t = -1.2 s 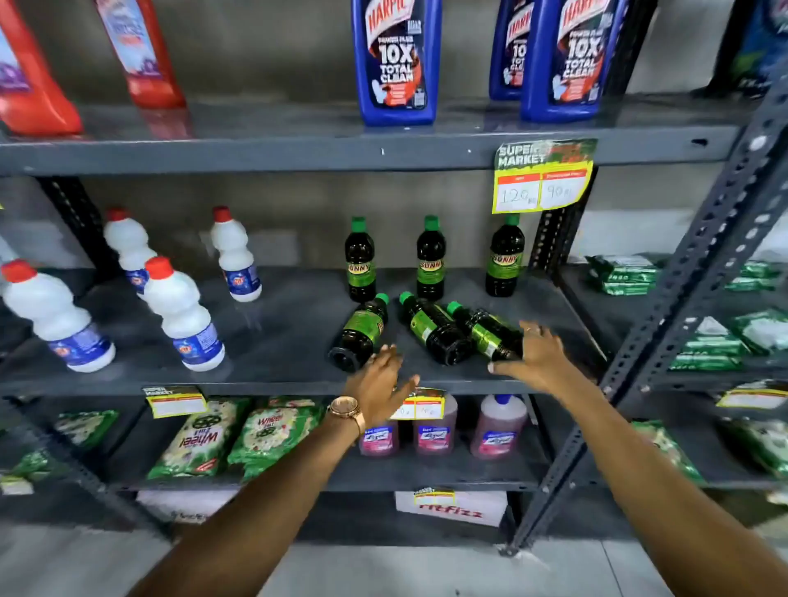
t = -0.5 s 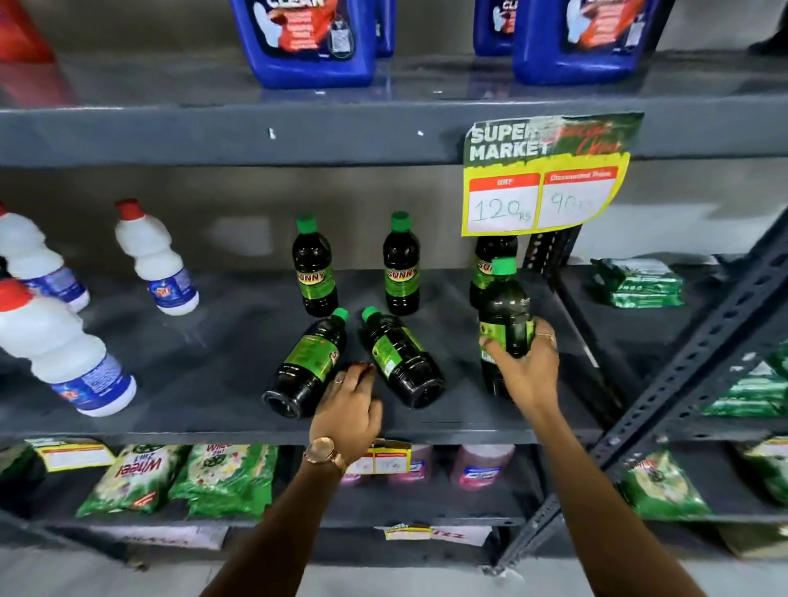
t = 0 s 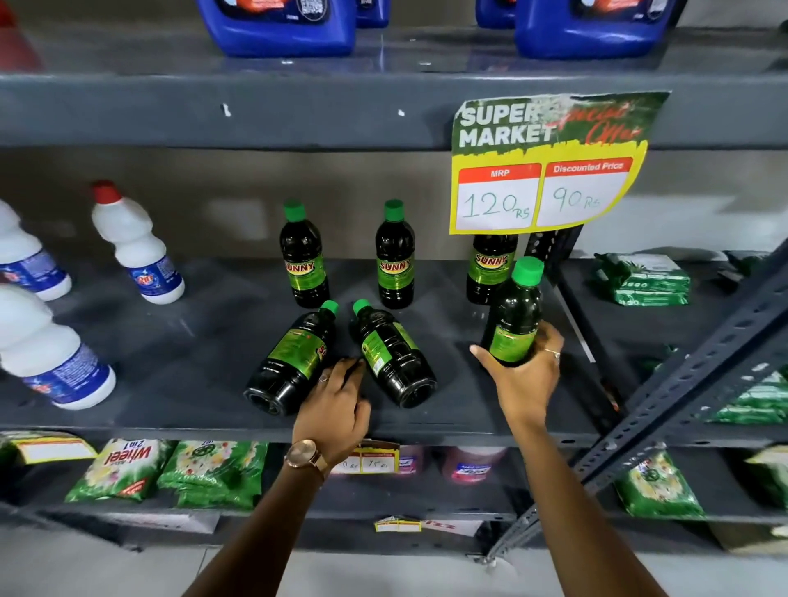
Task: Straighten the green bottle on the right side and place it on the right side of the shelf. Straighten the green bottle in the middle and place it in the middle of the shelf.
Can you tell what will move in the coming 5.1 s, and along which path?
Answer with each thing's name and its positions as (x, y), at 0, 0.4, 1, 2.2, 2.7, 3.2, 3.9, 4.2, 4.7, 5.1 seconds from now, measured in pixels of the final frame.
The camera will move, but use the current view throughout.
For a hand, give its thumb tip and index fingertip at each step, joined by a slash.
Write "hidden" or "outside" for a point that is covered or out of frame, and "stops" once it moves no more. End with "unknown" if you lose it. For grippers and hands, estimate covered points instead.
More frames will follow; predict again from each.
dark bottle with green cap and label: (513, 320) (511, 313) (521, 350) (533, 374) stops
dark bottle with green cap and label: (394, 356) (394, 356) (394, 356) (394, 356) (392, 342) (422, 310) (408, 307) (408, 309) (409, 373) (407, 370)
left hand: (362, 399)/(361, 364) (362, 399)/(361, 364) (363, 399)/(362, 367) (279, 370)/(296, 344) (246, 360)/(247, 330) stops
right hand: (473, 348)/(531, 323) (466, 343)/(527, 323) (481, 387)/(522, 363) (369, 369)/(412, 347) (367, 341)/(403, 341) (372, 335)/(436, 308) (360, 334)/(423, 323) (372, 343)/(414, 326) (365, 402)/(416, 381) (366, 404)/(421, 381)

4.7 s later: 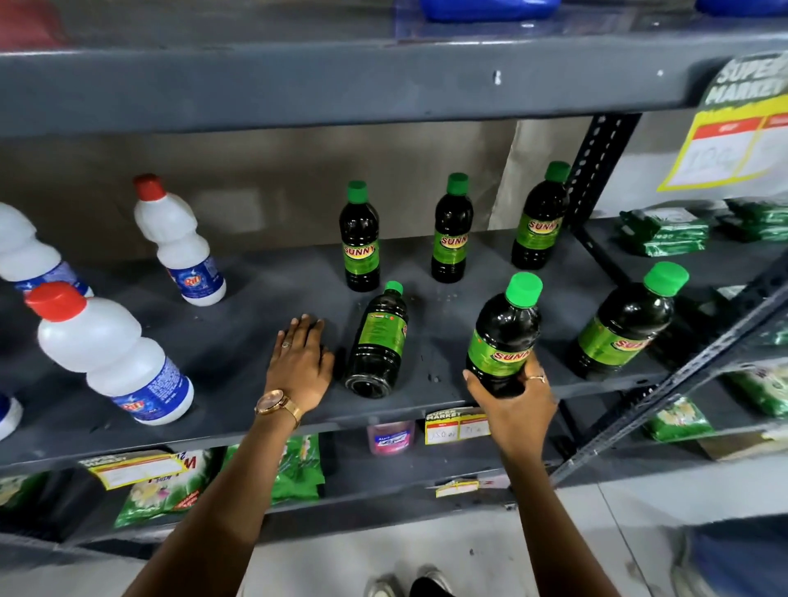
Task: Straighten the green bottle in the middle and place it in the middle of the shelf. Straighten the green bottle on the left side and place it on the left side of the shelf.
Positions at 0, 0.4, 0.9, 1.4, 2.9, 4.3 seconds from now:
left hand: (324, 349)/(318, 319) (322, 349)/(318, 319) (323, 347)/(317, 318) (322, 353)/(314, 322) (325, 351)/(304, 325) (541, 396)/(466, 334)
right hand: (466, 372)/(505, 346) (467, 374)/(509, 345) (433, 422)/(483, 391) (347, 320)/(382, 332) (358, 404)/(385, 367) (589, 379)/(644, 339)

